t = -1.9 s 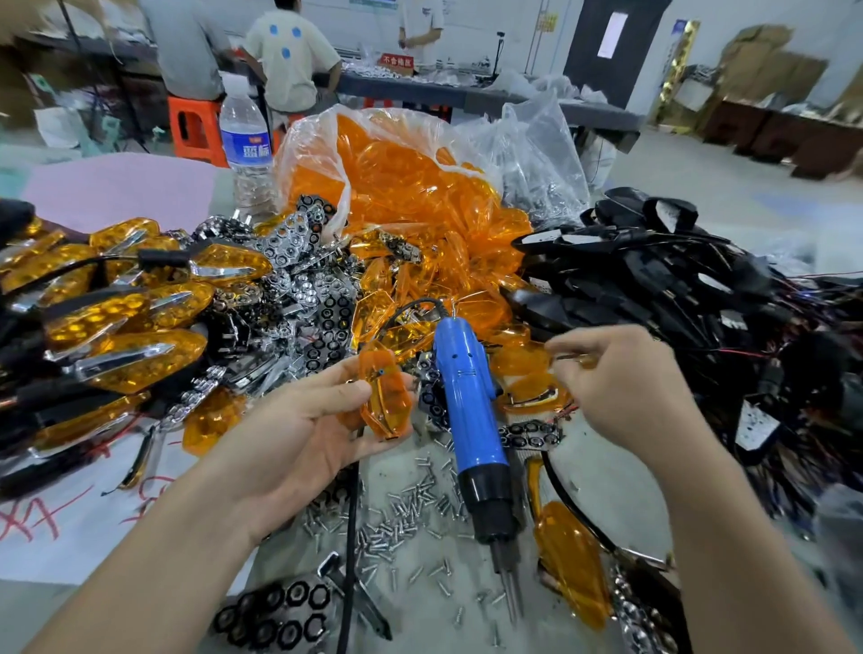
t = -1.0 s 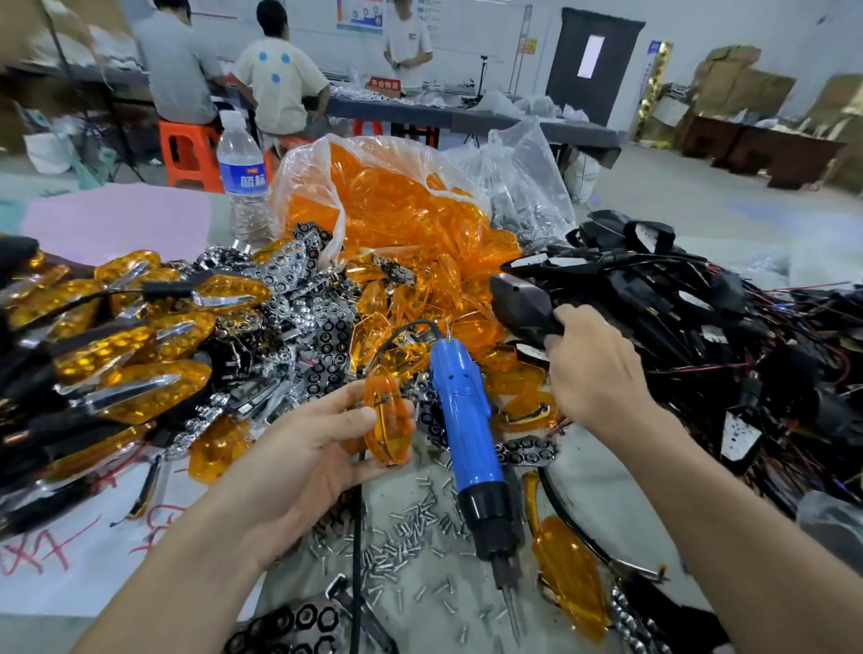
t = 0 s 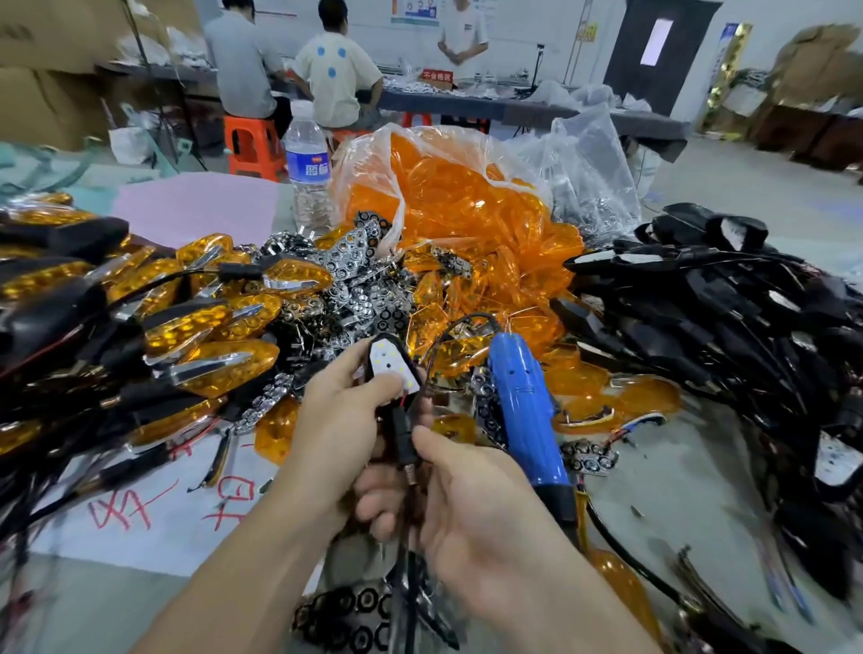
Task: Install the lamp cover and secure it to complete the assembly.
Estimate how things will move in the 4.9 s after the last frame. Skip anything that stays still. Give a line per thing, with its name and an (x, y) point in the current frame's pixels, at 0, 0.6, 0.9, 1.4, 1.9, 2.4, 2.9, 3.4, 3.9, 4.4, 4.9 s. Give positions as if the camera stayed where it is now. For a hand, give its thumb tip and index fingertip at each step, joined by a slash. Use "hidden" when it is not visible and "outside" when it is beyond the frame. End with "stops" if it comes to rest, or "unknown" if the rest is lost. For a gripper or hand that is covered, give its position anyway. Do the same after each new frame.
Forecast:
black lamp housing with cable: (392, 375) (423, 421) (426, 423) (411, 408) (419, 411) (418, 442) (423, 444) (442, 436) (432, 432) (397, 384) (387, 365)
chrome multi-hole reflector insert: (588, 456) (571, 463) (590, 385) (428, 404) (458, 418) (430, 427) (430, 430) (455, 422) (449, 415) (394, 374) (382, 358)
left hand: (400, 382)/(413, 354) (428, 386)/(447, 405) (430, 385)/(449, 406) (399, 371)/(429, 374) (430, 375)/(443, 390) (445, 404)/(450, 393) (430, 380)/(450, 397) (450, 403)/(474, 379) (442, 385)/(483, 368) (387, 360)/(395, 338) (404, 358)/(376, 281)
right hand: (403, 427)/(370, 460) (585, 450)/(565, 411) (604, 392)/(599, 389) (434, 450)/(434, 437) (446, 435)/(455, 406) (428, 439)/(442, 407) (429, 442)/(445, 432) (456, 427)/(473, 423) (450, 421)/(450, 456) (409, 469)/(416, 447) (454, 444)/(456, 478)

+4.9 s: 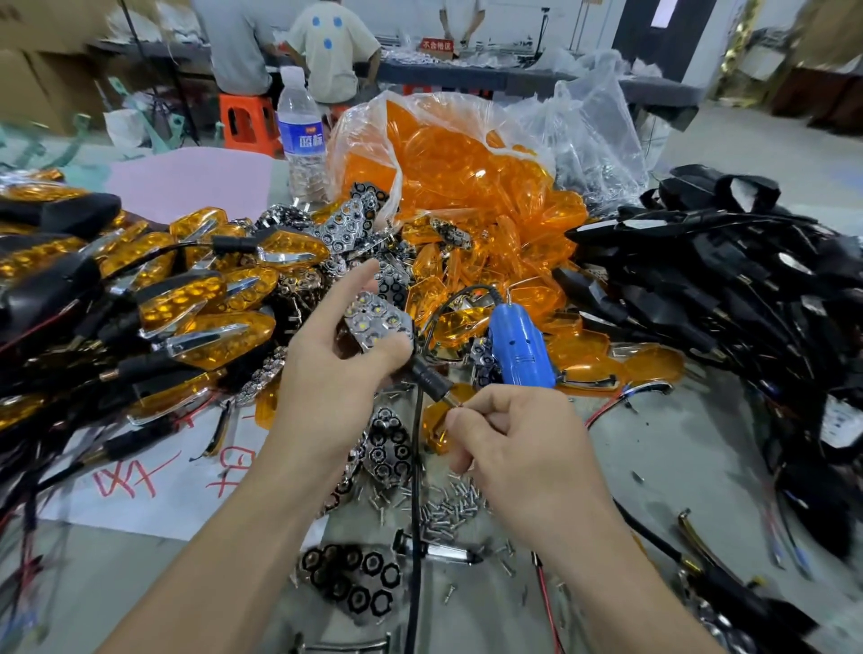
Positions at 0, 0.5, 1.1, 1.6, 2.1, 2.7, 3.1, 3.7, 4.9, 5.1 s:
amber lamp cover with chrome strip: (442, 421) (442, 421) (442, 421) (442, 421) (442, 421) (442, 421) (442, 421) (442, 421) (458, 363) (426, 362)
black lamp housing with cable: (383, 333) (381, 334) (443, 387) (444, 401) (445, 400) (436, 385) (359, 350) (351, 352) (396, 373) (407, 378)
chrome multi-hole reflector insert: (378, 325) (376, 327) (442, 380) (441, 397) (445, 395) (436, 379) (357, 343) (350, 347) (394, 366) (405, 372)
left hand: (401, 327)/(370, 247) (373, 316)/(374, 278) (430, 333)/(454, 341) (422, 354)/(450, 359) (436, 348)/(458, 361) (438, 361)/(455, 381) (355, 321)/(350, 313) (345, 322)/(329, 316) (402, 350)/(392, 334) (427, 344)/(411, 332)
right hand: (453, 411)/(454, 444) (450, 411)/(455, 416) (445, 387)/(438, 356) (441, 396)/(433, 377) (447, 394)/(441, 363) (440, 393)/(425, 361) (430, 318)/(404, 295) (412, 305)/(388, 292) (460, 364)/(446, 317) (428, 360)/(435, 368)

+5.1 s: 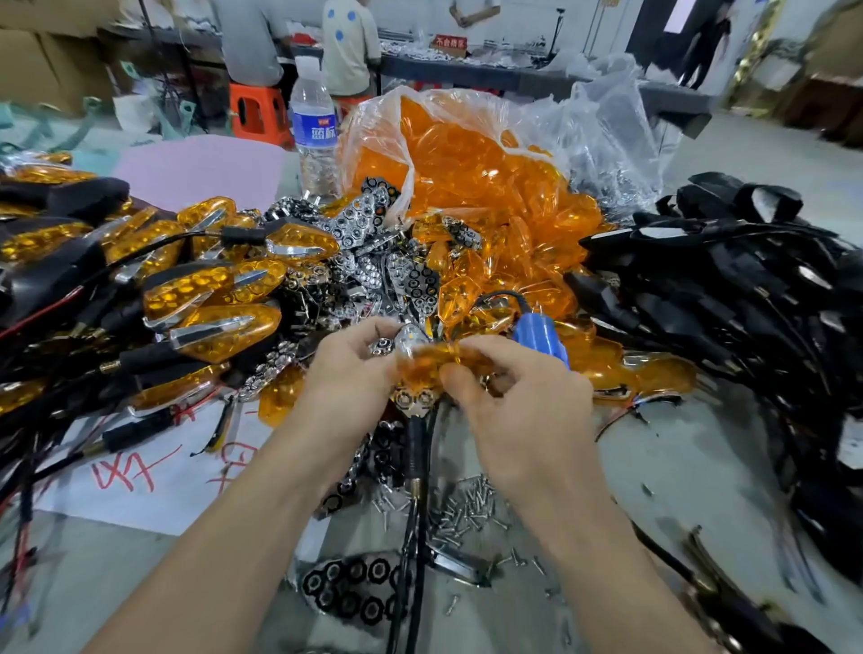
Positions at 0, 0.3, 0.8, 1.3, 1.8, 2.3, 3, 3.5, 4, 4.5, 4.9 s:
amber lamp cover with chrome strip: (438, 365) (464, 377) (451, 376) (431, 360) (440, 350) (437, 353) (421, 357) (421, 354) (406, 364) (444, 356) (442, 351)
black lamp housing with cable: (415, 380) (410, 380) (414, 380) (405, 375) (427, 376) (426, 378) (416, 383) (434, 384) (438, 369) (461, 349) (457, 347)
chrome multi-hole reflector insert: (414, 373) (410, 375) (412, 371) (400, 361) hidden hidden hidden hidden hidden hidden hidden
left hand: (438, 346)/(421, 333) (434, 357)/(419, 331) (435, 352)/(419, 334) (415, 348)/(404, 335) (413, 344)/(441, 329) (417, 348)/(436, 326) (421, 346)/(426, 321) (384, 292)/(450, 311) (391, 309)/(424, 342) (438, 347)/(426, 303) (436, 354)/(433, 288)
right hand: (439, 363)/(445, 372) (480, 399)/(444, 343) (444, 365)/(471, 318) (429, 392)/(433, 328) (440, 388)/(443, 323) (441, 390)/(445, 326) (426, 396)/(432, 336) (419, 385)/(412, 367) (400, 401)/(403, 355) (420, 378)/(439, 352) (440, 363)/(435, 326)

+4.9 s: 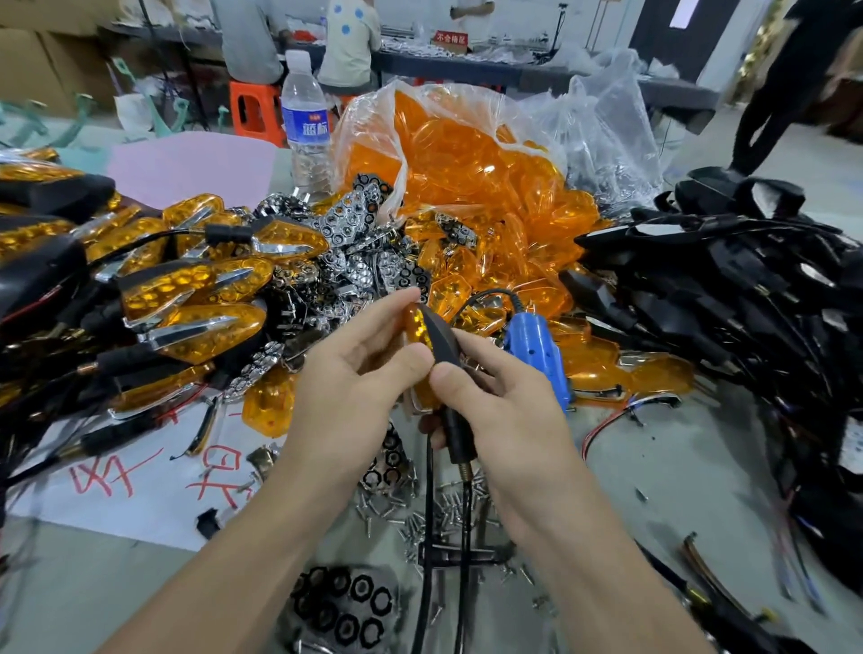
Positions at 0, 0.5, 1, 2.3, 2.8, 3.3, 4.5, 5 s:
amber lamp cover with chrome strip: (422, 353) (433, 354) (423, 360) (416, 378) (417, 382) (423, 375) (437, 382) (438, 383)
black lamp housing with cable: (442, 348) (459, 348) (451, 350) (445, 378) (444, 395) (449, 396) (454, 365) (457, 364)
left hand: (421, 355)/(419, 287) (457, 409)/(440, 289) (450, 419)/(436, 297) (414, 332)/(433, 334) (410, 331)/(435, 349) (407, 337)/(435, 335) (412, 345)/(447, 326) (408, 319)/(440, 342)
right hand: (424, 365)/(418, 326) (445, 368)/(436, 326) (436, 383)/(435, 334) (408, 394)/(402, 360) (389, 423)/(388, 396) (395, 422)/(393, 367) (412, 405)/(413, 329) unknown

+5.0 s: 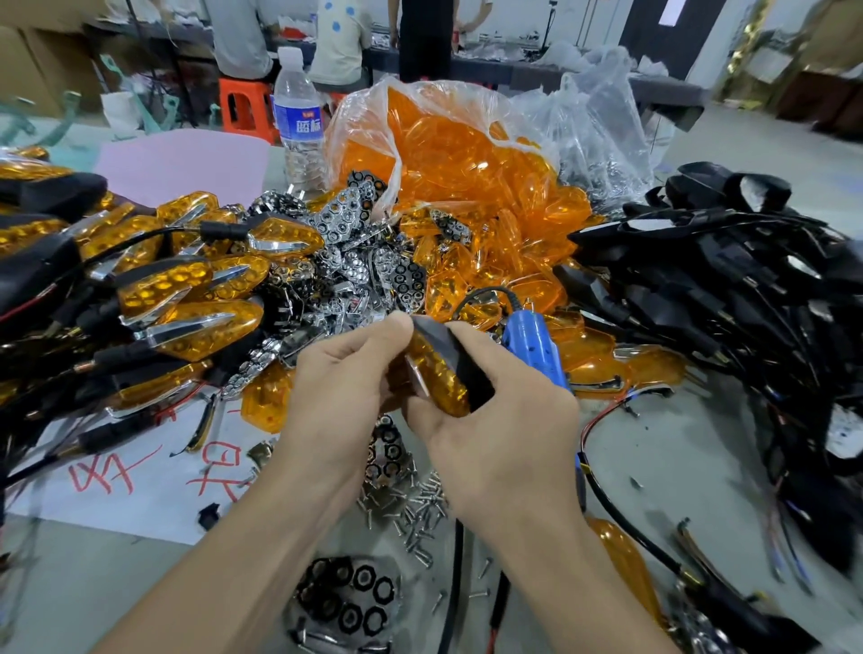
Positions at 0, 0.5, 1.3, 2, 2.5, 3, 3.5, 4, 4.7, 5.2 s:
amber lamp cover with chrome strip: (436, 375) (577, 302) (459, 343) (440, 367) (479, 350) (394, 284) hidden hidden hidden hidden
black lamp housing with cable: (454, 356) (554, 326) (453, 313) (444, 344) (486, 332) (409, 306) (407, 322) (431, 338) (443, 353) (410, 339)
blue electric screwdriver: (534, 348) (534, 348) (534, 348) (534, 348) (534, 348) (534, 348) (534, 348) (534, 348) (534, 348) (535, 409)
left hand: (405, 312)/(437, 335) (511, 396)/(451, 277) (449, 331)/(458, 290) (436, 348)/(472, 332) (436, 363)/(431, 302) (421, 332)/(405, 267) (402, 320)/(417, 306) (420, 331)/(443, 311) (437, 352)/(461, 342) (393, 320)/(420, 347)

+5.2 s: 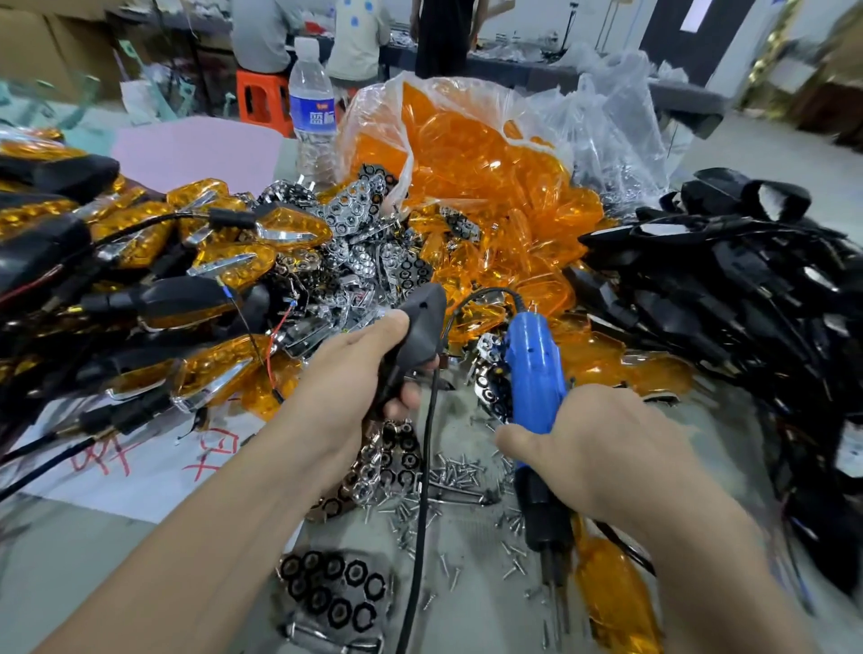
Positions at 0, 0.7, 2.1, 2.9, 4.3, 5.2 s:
black lamp housing with cable: (414, 334) (394, 324) (401, 342) (394, 347) (364, 284) (182, 252)
blue electric screwdriver: (538, 411) (578, 322) (694, 305) (678, 303) (589, 341) (495, 405)
left hand: (398, 314)/(424, 343) (377, 308)/(399, 337) (399, 324)/(403, 336) (401, 333)/(407, 344) (378, 287)/(366, 255) (167, 270)/(173, 206)
right hand: (490, 420)/(565, 442) (560, 337)/(525, 312) (585, 329)/(655, 259) (535, 358)/(597, 282) (523, 401)/(525, 297) (474, 339)/(523, 372)

